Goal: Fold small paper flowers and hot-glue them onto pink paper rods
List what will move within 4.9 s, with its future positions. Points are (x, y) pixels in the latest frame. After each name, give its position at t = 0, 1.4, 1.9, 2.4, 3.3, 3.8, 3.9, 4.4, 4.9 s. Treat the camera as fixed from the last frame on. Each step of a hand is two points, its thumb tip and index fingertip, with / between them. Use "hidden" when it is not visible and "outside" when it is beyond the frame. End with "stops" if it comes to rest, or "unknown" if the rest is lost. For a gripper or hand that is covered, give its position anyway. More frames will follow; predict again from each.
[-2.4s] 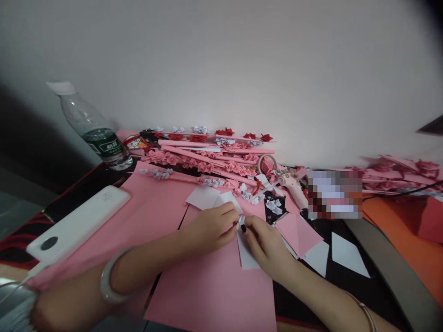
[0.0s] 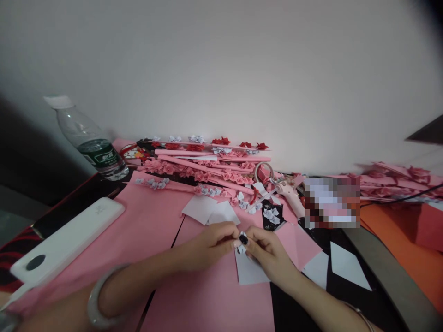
small white paper flower: (242, 243) hidden hidden (240, 239) (243, 234) (242, 234) (241, 236) (240, 234) (239, 232)

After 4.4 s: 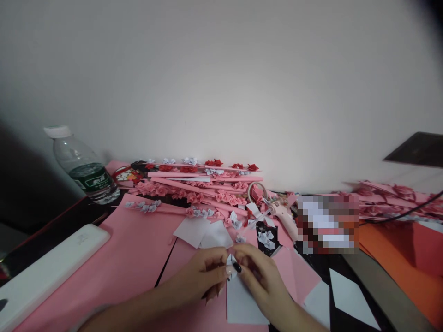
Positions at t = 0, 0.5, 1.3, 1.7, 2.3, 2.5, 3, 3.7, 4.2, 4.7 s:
small white paper flower: (231, 264) (230, 261) (234, 275) (233, 267) (230, 269) (229, 267) (231, 276) (235, 273) stops
left hand: (234, 267)/(225, 276) (232, 262)/(223, 274) (235, 276)/(225, 286) (234, 266)/(225, 278) (233, 265)/(223, 279) (236, 272)/(223, 279) (229, 289)/(221, 294) (238, 282)/(229, 291) (233, 266)/(230, 302) (233, 268)/(229, 292)
right hand: (239, 264)/(231, 255) (240, 264)/(232, 263) (235, 268)/(246, 286) (241, 270)/(238, 282) (236, 275)/(239, 287) (235, 276)/(239, 289) (232, 283)/(240, 300) (238, 272)/(247, 289) (240, 270)/(246, 288) (239, 273)/(246, 290)

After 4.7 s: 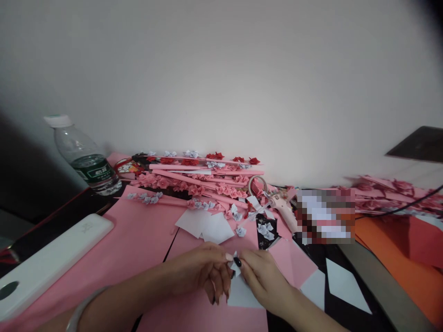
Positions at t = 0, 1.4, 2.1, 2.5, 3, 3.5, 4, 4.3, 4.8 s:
small white paper flower: (235, 264) (233, 254) (230, 252) (230, 251) (229, 254) (230, 250) (231, 249) (229, 249) (230, 252)
left hand: (234, 256)/(230, 278) (221, 252)/(213, 271) (233, 263)/(233, 249) (231, 258)/(237, 254) (232, 258)/(237, 253) (235, 253)/(238, 248) (237, 255)/(240, 247) (236, 258)/(234, 247) (232, 249)/(238, 248)
right hand: (239, 261)/(246, 276) (233, 258)/(240, 272) (238, 260)/(245, 270) (239, 256)/(238, 265) (237, 255)/(243, 265) (238, 260)/(233, 256) (239, 257)/(234, 256) (238, 259)/(232, 258) (241, 258)/(234, 256)

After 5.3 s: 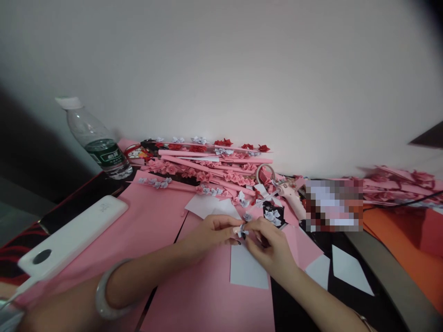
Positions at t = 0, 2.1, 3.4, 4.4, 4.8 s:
small white paper flower: (240, 231) (235, 234) (238, 230) (236, 235) (231, 222)
left hand: (242, 230)/(247, 228) (244, 240)/(246, 236) (241, 240)/(246, 229) (243, 243)/(247, 237) (237, 231)/(238, 218)
right hand: (250, 235)/(244, 234) (247, 241)/(238, 237) (248, 236)/(242, 234) (246, 241)/(237, 240) (278, 209)/(276, 196)

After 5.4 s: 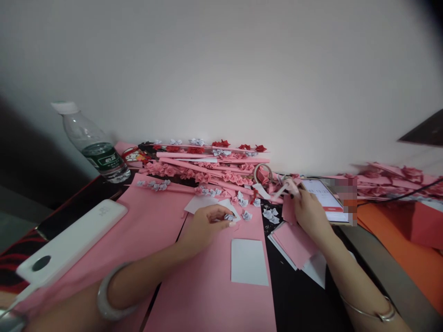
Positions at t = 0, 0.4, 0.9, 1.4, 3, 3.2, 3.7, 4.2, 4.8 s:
small white paper flower: (229, 218) (230, 219) (229, 219) (230, 219) (232, 224) (231, 224) (231, 223) (224, 211) (220, 206)
pink hot glue gun: (291, 189) (312, 188) (277, 216) (274, 219) (275, 220) (280, 215) (292, 193) (288, 193) (288, 196)
left hand: (233, 223)/(234, 218) (236, 225)/(232, 219) (234, 226)/(228, 217) (236, 226)/(229, 218) (233, 229)/(232, 227) (232, 229)/(231, 228) (235, 227)/(231, 224) (228, 213)/(224, 211) (223, 206)/(218, 206)
right hand: (295, 195)/(292, 194) (303, 192)/(306, 202) (274, 230)/(276, 236) (267, 231)/(274, 235) (269, 232)/(279, 238) (271, 228)/(274, 232) (292, 206)/(288, 203) (291, 206)/(288, 188) (297, 201)/(293, 189)

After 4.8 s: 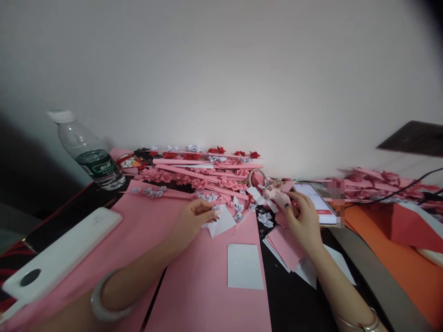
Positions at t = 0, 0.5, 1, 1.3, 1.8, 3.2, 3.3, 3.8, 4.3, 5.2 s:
small white paper flower: (216, 211) (230, 234) (236, 242) (237, 241) (237, 240) (238, 245) (238, 246) (234, 238) (237, 247) (237, 245)
left hand: (219, 211)/(214, 212) (231, 237)/(231, 234) (240, 247)/(237, 246) (238, 248)/(237, 246) (238, 245)/(235, 244) (239, 250)/(237, 248) (240, 252)/(238, 249) (238, 242)/(239, 239) (238, 251)/(235, 251) (237, 250)/(237, 245)
right hand: (289, 205)/(285, 193) (256, 228)/(251, 225) (242, 237)/(247, 243) (241, 233)/(246, 240) (242, 234)/(247, 242) (240, 236)/(247, 247) (241, 237)/(248, 247) (250, 227)/(252, 238) (240, 240)/(246, 249) (239, 237)/(247, 246)

